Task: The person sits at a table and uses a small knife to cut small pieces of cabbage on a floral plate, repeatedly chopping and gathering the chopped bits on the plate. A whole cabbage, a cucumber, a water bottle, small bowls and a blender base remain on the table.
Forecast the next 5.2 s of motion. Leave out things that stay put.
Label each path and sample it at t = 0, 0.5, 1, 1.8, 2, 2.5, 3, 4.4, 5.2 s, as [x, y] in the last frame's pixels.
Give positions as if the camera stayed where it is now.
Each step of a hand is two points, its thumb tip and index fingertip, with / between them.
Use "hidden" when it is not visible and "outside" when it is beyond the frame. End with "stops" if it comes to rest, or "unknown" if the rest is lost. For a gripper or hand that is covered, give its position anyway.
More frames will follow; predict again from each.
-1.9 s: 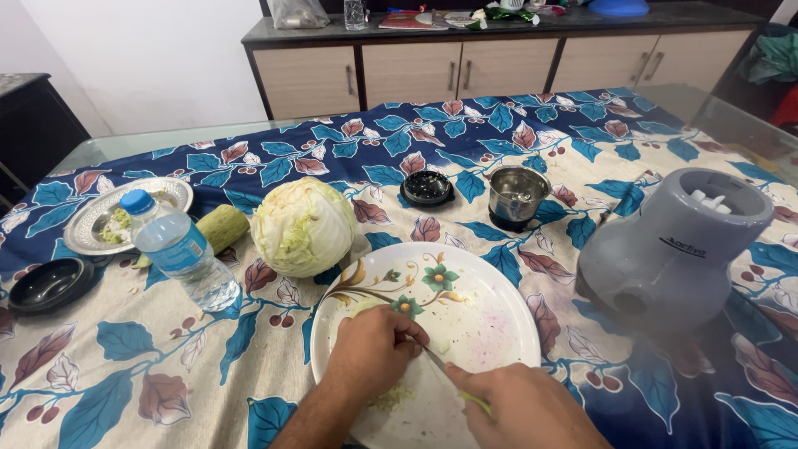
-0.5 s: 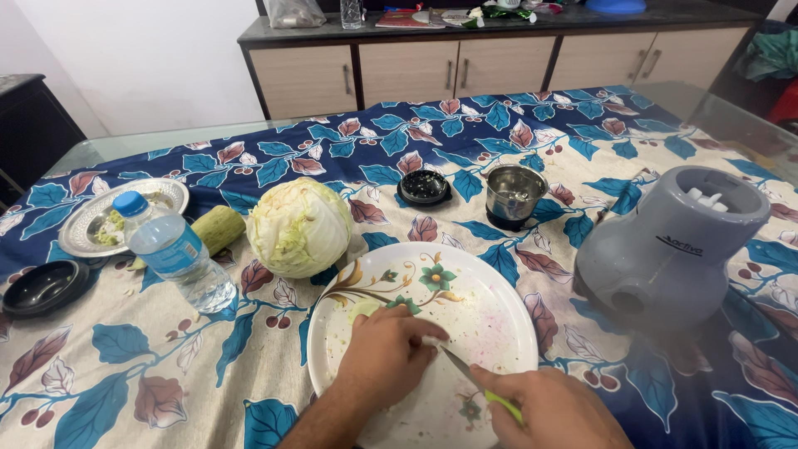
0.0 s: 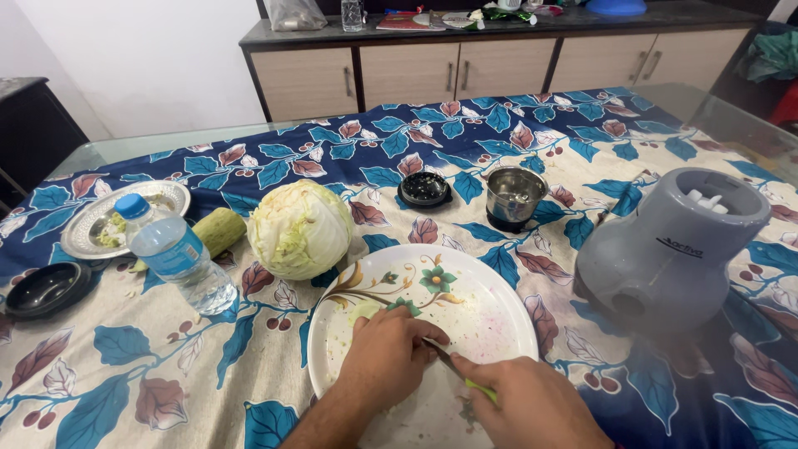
small green-handled knife: [459, 372] [485, 381] [460, 380] [498, 391] [507, 382] [500, 389] [503, 400] [457, 384] [439, 412]
small pale cabbage piece: [428, 343] hidden hidden [438, 350] [441, 354] hidden hidden hidden hidden
left hand: [432, 357]/[441, 346] [419, 342]/[423, 329] [420, 343]/[416, 343] [429, 357]/[448, 354] [439, 367]/[446, 361] [432, 358]/[449, 364] [415, 358]/[445, 365] [433, 369]/[428, 368] [401, 351]/[412, 349]
right hand: [479, 399]/[451, 362] [495, 404]/[476, 364] [480, 415]/[449, 371] [511, 414]/[492, 379] [523, 404]/[494, 374] [520, 408]/[493, 384] [524, 421]/[496, 395] [490, 428]/[465, 388] [455, 431]/[461, 412]

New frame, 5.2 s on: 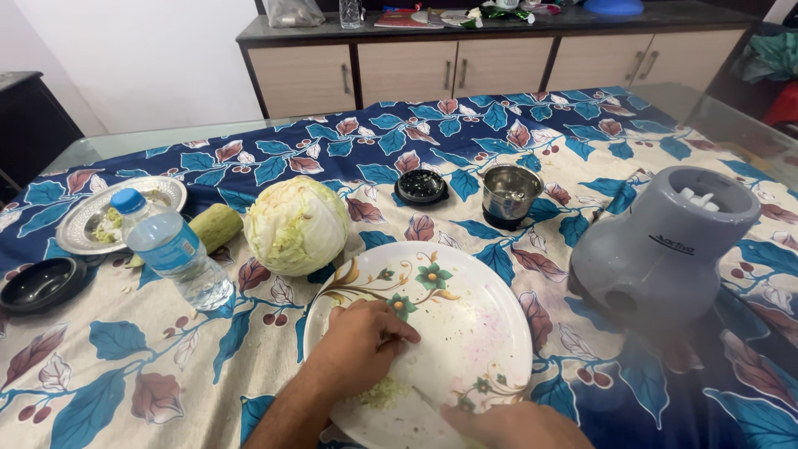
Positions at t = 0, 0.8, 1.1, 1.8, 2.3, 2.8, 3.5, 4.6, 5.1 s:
small green-handled knife: [439, 409] [456, 401] [456, 401] [454, 401] [463, 401] [465, 401] [459, 405] [459, 388] [458, 383]
left hand: [402, 348]/[412, 346] [403, 365]/[413, 364] [406, 370]/[414, 366] [404, 364]/[415, 367] [407, 360]/[408, 354] [409, 363]/[405, 359] [407, 365]/[404, 362] [407, 354]/[412, 345] [402, 356]/[419, 352]
right hand: [455, 427]/[461, 409] [480, 428]/[447, 387] [479, 430]/[443, 387] [477, 425]/[446, 387] [483, 423]/[460, 389] [480, 423]/[456, 385] [478, 433]/[446, 386] [469, 412]/[447, 373] [483, 411]/[451, 375]

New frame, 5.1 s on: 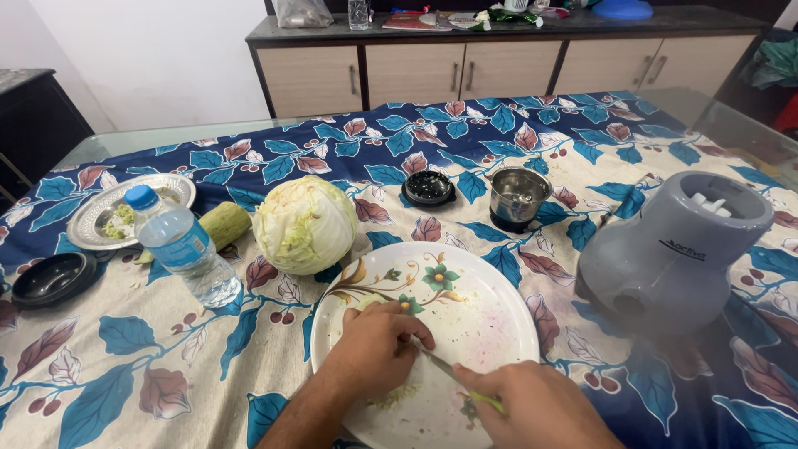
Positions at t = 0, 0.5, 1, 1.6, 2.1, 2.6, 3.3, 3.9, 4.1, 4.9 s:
small green-handled knife: [464, 383] [474, 381] [467, 384] [481, 393] [449, 391] [493, 374] [485, 378] [468, 371] [468, 372] [448, 366]
left hand: [408, 354]/[426, 351] [410, 353]/[427, 348] [408, 354]/[426, 351] [399, 337]/[416, 326] [429, 356]/[440, 358] [379, 357]/[399, 350] [414, 338]/[414, 341] [418, 343]/[416, 344] [421, 337]/[419, 337] [419, 341]/[418, 328]
right hand: [489, 411]/[456, 374] [487, 403]/[462, 368] [480, 404]/[451, 367] [486, 411]/[458, 377] [477, 423]/[445, 384] [511, 393]/[486, 366] [493, 397]/[478, 360] [480, 397]/[456, 358] [480, 395]/[453, 355] [477, 403]/[451, 375]

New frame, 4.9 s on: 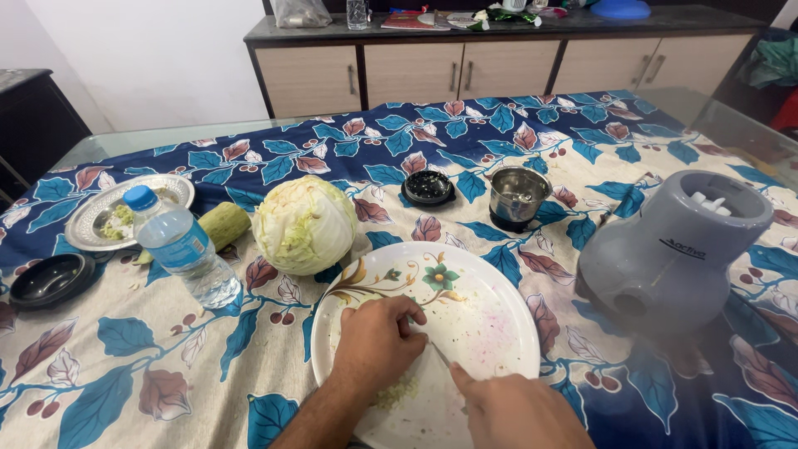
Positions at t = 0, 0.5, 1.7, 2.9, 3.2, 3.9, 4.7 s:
small green-handled knife: [449, 367] [472, 368] [464, 376] [449, 367] [484, 387] [485, 390] [468, 372]
left hand: [419, 341]/[419, 329] [407, 346]/[409, 337] [421, 339]/[417, 337] [422, 341]/[418, 342] [409, 334]/[413, 331] [409, 333]/[412, 328] [401, 337]/[416, 338]
right hand: [477, 403]/[452, 375] [483, 384]/[451, 347] [481, 402]/[457, 358] [487, 418]/[456, 377] [497, 410]/[474, 370] [501, 410]/[473, 380] [483, 391]/[451, 357]

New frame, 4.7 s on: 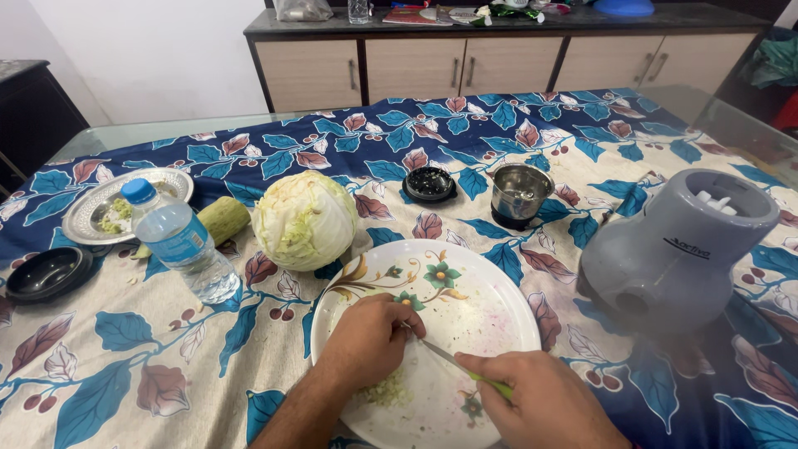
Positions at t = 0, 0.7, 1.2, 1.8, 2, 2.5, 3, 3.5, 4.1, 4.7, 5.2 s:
small green-handled knife: [469, 370] [465, 369] [471, 380] [481, 386] [468, 381] [499, 338] [499, 329] [492, 341] [494, 363] [474, 356] [454, 342]
left hand: [401, 334]/[416, 336] [400, 334]/[416, 335] [403, 337]/[425, 338] [391, 312]/[403, 316] [435, 342]/[444, 337] [374, 334]/[399, 330] [418, 333]/[410, 325] [416, 333]/[415, 327] [422, 336]/[434, 324] [418, 337]/[432, 330] [419, 336]/[434, 323]
right hand: [484, 389]/[452, 354] [474, 388]/[452, 353] [493, 400]/[471, 376] [487, 404]/[460, 367] [487, 405]/[463, 376] [515, 354]/[499, 330] [516, 345]/[505, 320] [511, 359]/[493, 326] [509, 379]/[489, 344] [495, 380]/[466, 347] [479, 368]/[455, 340]

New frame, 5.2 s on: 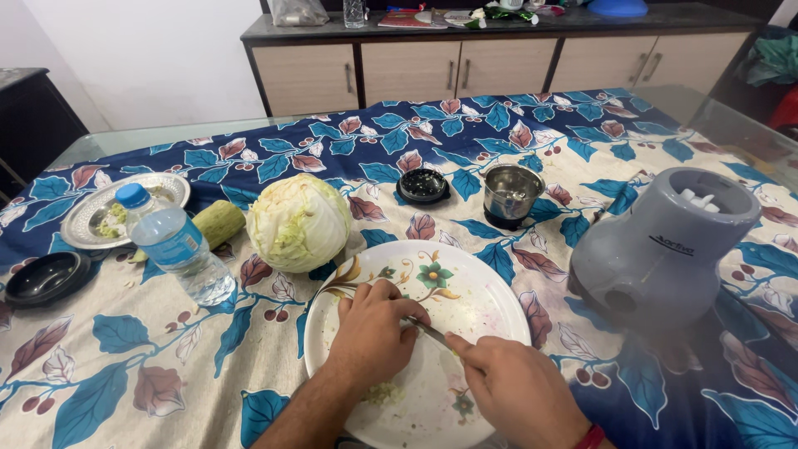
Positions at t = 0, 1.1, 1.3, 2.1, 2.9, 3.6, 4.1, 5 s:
small green-handled knife: [445, 340] [482, 368] [484, 369] [463, 377] [471, 385] [445, 373] [464, 385] [466, 376]
left hand: [410, 336]/[426, 322] [414, 344]/[404, 339] [414, 339]/[407, 327] [417, 344]/[412, 345] [422, 351]/[421, 343] [423, 345]/[415, 349] [418, 339]/[421, 340] [419, 344]/[414, 346]
right hand: [470, 365]/[446, 338] [494, 387]/[476, 350] [501, 391]/[486, 356] [477, 405]/[458, 357] [483, 407]/[463, 359] [460, 407]/[446, 362] [479, 414]/[457, 362] [487, 412]/[462, 362]

